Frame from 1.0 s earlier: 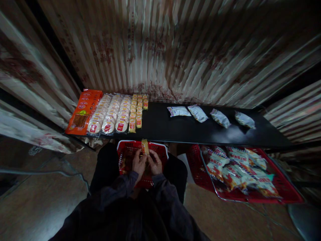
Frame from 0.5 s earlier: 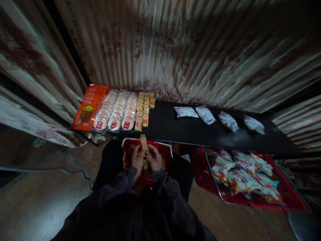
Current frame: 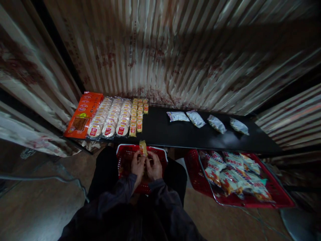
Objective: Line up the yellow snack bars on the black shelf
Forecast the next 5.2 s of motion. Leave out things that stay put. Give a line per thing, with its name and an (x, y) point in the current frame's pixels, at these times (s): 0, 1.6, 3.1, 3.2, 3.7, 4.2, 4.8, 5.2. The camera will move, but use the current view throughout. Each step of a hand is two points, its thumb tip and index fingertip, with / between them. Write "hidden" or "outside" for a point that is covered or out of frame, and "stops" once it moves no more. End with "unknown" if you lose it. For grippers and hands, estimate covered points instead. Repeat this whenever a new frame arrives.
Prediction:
yellow snack bar with red label: (143, 149) (153, 136) (151, 122) (151, 120) (150, 118) (148, 115) (148, 113) (147, 112)
left hand: (145, 153)/(142, 151) (149, 145)/(151, 141) (151, 129)/(153, 126) (152, 128)/(154, 125) (151, 124)/(152, 121) (151, 123)/(151, 119) (150, 121)/(150, 117) (150, 120)/(149, 116)
right hand: (147, 158)/(146, 153) (155, 141)/(155, 139) (152, 127)/(154, 123) (152, 126)/(154, 123) (150, 124)/(152, 119) (149, 120)/(151, 117) (148, 118)/(150, 114) (149, 117)/(149, 115)

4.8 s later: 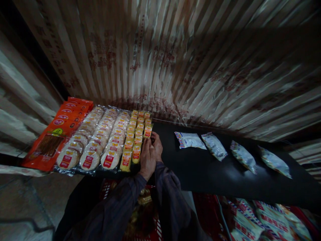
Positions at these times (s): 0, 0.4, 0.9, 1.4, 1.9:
right hand: (149, 140)/(151, 134) (149, 138)/(150, 135) (152, 131)/(149, 127) (151, 132)/(151, 127) (152, 136)/(153, 132)

